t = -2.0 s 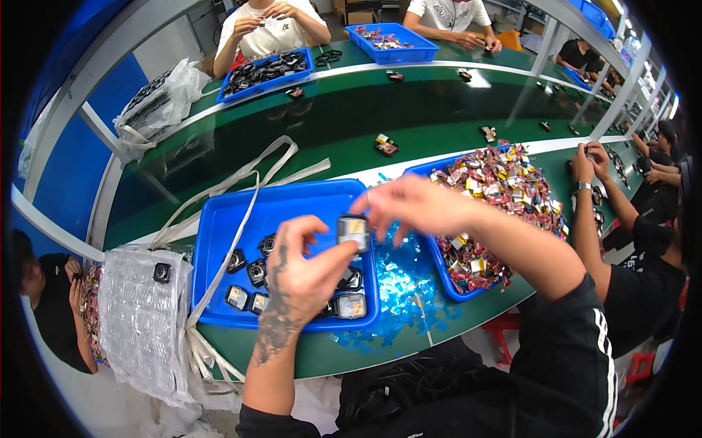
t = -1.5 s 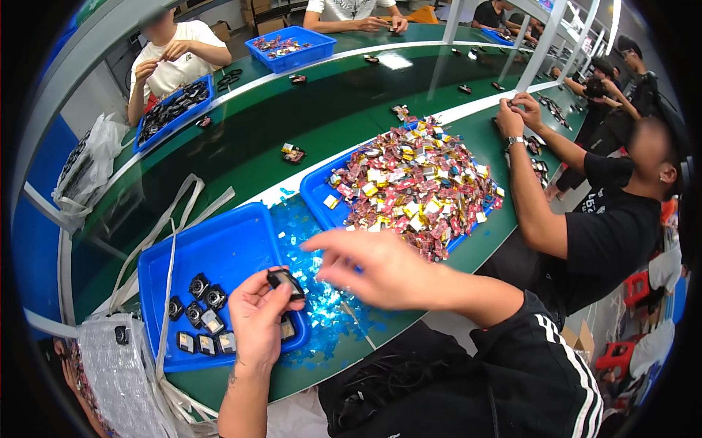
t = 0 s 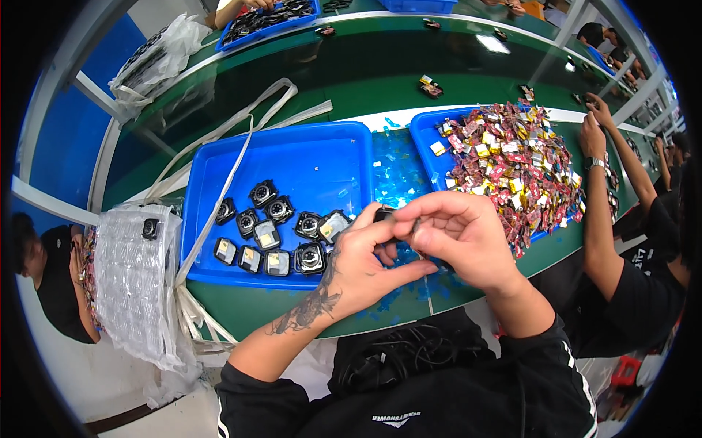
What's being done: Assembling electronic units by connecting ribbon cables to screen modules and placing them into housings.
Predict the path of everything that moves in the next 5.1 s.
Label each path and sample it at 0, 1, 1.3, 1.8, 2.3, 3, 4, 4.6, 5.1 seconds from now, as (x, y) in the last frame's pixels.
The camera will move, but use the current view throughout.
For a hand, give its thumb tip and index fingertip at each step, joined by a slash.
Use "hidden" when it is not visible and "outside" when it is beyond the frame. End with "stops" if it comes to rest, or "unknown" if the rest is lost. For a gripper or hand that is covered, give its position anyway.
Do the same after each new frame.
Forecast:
black watch housing with screen: (386, 216) (374, 215) (359, 210) (369, 201) (388, 211) (402, 215) (399, 222) (397, 219) (357, 222)
red circuit board with battery and ribbon cable: (417, 228) (405, 229) (393, 217) (439, 212) (388, 231) (403, 240) (405, 227) (404, 222) (373, 216)
left hand: (425, 259)/(417, 239) (407, 241)/(406, 229) (400, 229)/(401, 220) (383, 218)/(386, 178) (398, 230)/(402, 189) (396, 234)/(402, 187) (407, 247)/(411, 237) (406, 239)/(410, 191) (410, 219)/(395, 168)
right hand: (411, 234)/(400, 221) (425, 227)/(427, 222) (431, 237)/(432, 229) (466, 202)/(468, 190) (414, 221)/(414, 212) (410, 220)/(432, 213) (425, 241)/(432, 231) (418, 229)/(433, 208) (422, 215)/(421, 178)

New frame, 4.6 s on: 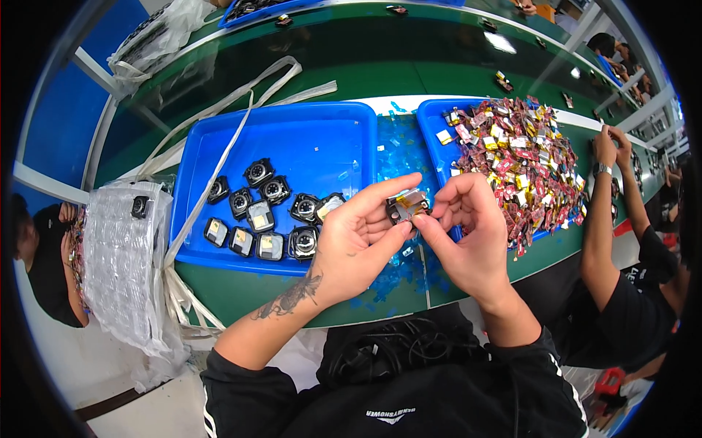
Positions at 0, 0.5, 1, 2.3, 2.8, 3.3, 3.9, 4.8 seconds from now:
black watch housing with screen: (407, 205) (362, 205) (397, 83) (415, 73) stops
red circuit board with battery and ribbon cable: (414, 208) (380, 199) (389, 80) (414, 68) stops
black watch housing with screen: hidden hidden (260, 174) (373, 181) (375, 194) (381, 202) (366, 211) (385, 183)
red circuit board with battery and ribbon cable: hidden hidden hidden (416, 193) (413, 208) (419, 226) (415, 225) (398, 209)
left hand: (407, 228)/(414, 177) (413, 207)/(400, 152) (274, 212)/(269, 189) (408, 208)/(411, 186) (409, 224)/(403, 212) (411, 235)/(407, 223) (398, 227)/(406, 220) (388, 202)/(387, 162)
right hand: (419, 219)/(437, 197) (425, 204)/(427, 164) (395, 90)/(406, 75) (423, 208)/(429, 198) (422, 203)/(423, 201) (428, 218)/(431, 217) (432, 194)/(435, 187) (408, 204)/(406, 190)

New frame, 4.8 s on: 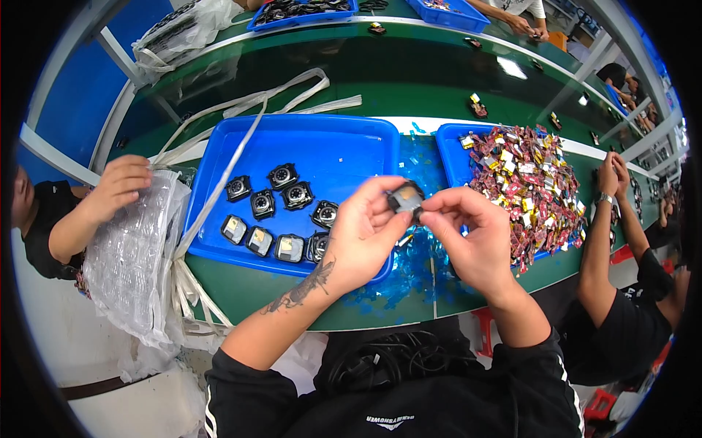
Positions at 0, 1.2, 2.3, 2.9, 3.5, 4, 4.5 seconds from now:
black watch housing with screen: (405, 197) (431, 200) (421, 215) (426, 217) (431, 213) (427, 78) (449, 98)
red circuit board with battery and ribbon cable: (416, 222) (428, 235) (440, 236) (433, 228) (434, 232) (414, 85) (446, 98)
left hand: (406, 215)/(407, 178) (419, 231)/(427, 185) (422, 238)/(427, 228) (420, 241)/(432, 201) (423, 235)/(429, 190) outside (249, 261)/(246, 221)
right hand: (425, 218)/(425, 205) (428, 209)/(451, 206) (449, 235)/(452, 225) (440, 224)/(454, 200) (436, 227)/(452, 191) (416, 95)/(424, 78) (453, 94)/(454, 74)

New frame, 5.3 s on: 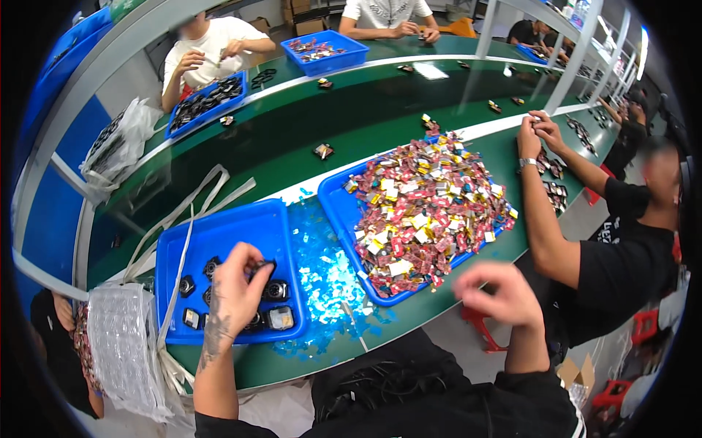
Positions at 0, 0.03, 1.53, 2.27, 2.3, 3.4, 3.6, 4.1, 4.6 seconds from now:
black watch housing with screen: (261, 269) (262, 264) (283, 251) (309, 267) (308, 266) (310, 271) (307, 258) (276, 260) (294, 267)
red circuit board with battery and ribbon cable: hidden hidden (472, 264) (325, 283) (324, 282) (330, 287) (342, 259) (325, 303) (296, 302)
left hand: (268, 269)/(260, 261) (268, 263)/(263, 255) (291, 264)/(296, 257) (333, 295)/(331, 276) (330, 291)/(328, 274) (323, 281)/(332, 277) (316, 272)/(316, 242) (273, 249)/(276, 242) (293, 266)/(290, 260)
right hand: (464, 300)/(459, 289) (463, 277)/(461, 269) (479, 264)/(485, 253) (327, 284)/(326, 274) (324, 283)/(324, 274) (330, 273)/(317, 262) (355, 250)/(352, 239) (336, 302)/(330, 294) (303, 302)/(296, 295)

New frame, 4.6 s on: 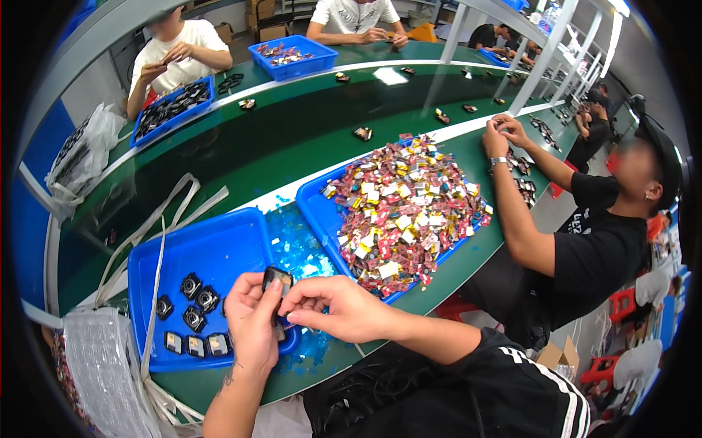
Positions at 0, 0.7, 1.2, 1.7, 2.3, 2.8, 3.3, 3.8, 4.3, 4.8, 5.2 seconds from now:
black watch housing with screen: (278, 284) (266, 285) (272, 285) (284, 282) (300, 290) (274, 280) (282, 290) (296, 299) (297, 290) (190, 265) (259, 181)
red circuit board with battery and ribbon cable: (284, 321) (269, 305) (277, 302) (290, 311) (300, 314) (301, 311) (301, 308) (297, 307) (292, 301) (190, 275) (249, 182)
left hand: (277, 283)/(272, 277) (295, 292)/(290, 257) (301, 295)/(295, 260) (298, 298)/(296, 264) (298, 303)/(302, 272) (281, 282)/(282, 259) (310, 304)/(307, 280) (319, 309)/(314, 299) (318, 301)/(311, 269) (242, 274)/(227, 246) (217, 311)/(206, 286)
right hand: (293, 320)/(284, 313) (310, 281)/(306, 273) (308, 283)/(306, 276) (309, 285)/(309, 282) (316, 290)/(324, 277) (306, 307)/(298, 297) (337, 297)/(324, 286) (336, 298)/(334, 289) (328, 289)/(334, 268) (278, 220)/(269, 185) (271, 181)/(280, 162)

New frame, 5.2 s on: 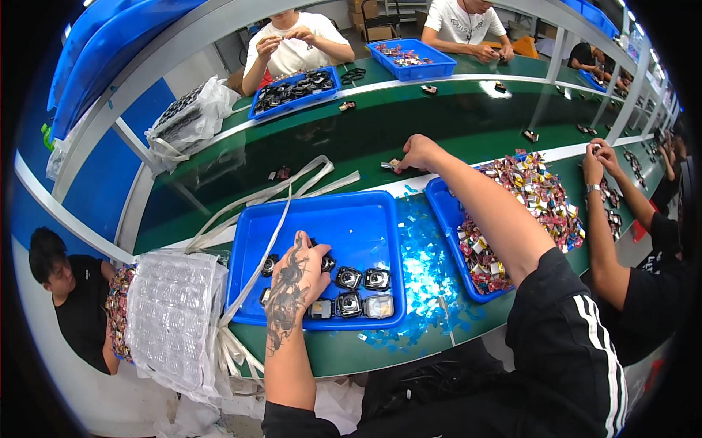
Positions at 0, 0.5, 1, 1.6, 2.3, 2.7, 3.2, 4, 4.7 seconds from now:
black watch housing with screen: (310, 247) (361, 227) (384, 235) (368, 244) (390, 252) (395, 253) (393, 256) (401, 248) (422, 248)
red circuit board with battery and ribbon cable: hidden hidden hidden (462, 210) (417, 260) (419, 265) (419, 261) (433, 280) (432, 275)
left hand: (325, 276)/(322, 252) (349, 234)/(367, 220) (384, 241)/(386, 227) (374, 233)/(373, 220) (417, 266)/(416, 258) (420, 270)/(422, 263) (417, 263)/(420, 257) (400, 253)/(401, 232) (416, 266)/(418, 237)
right hand: (397, 171)/(406, 156) (470, 190)/(470, 183) (450, 185)/(451, 183) (463, 203)/(460, 203) (419, 243)/(420, 239) (426, 245)/(426, 241) (436, 259)/(434, 254) (432, 267)/(430, 257) (428, 260)/(430, 254)

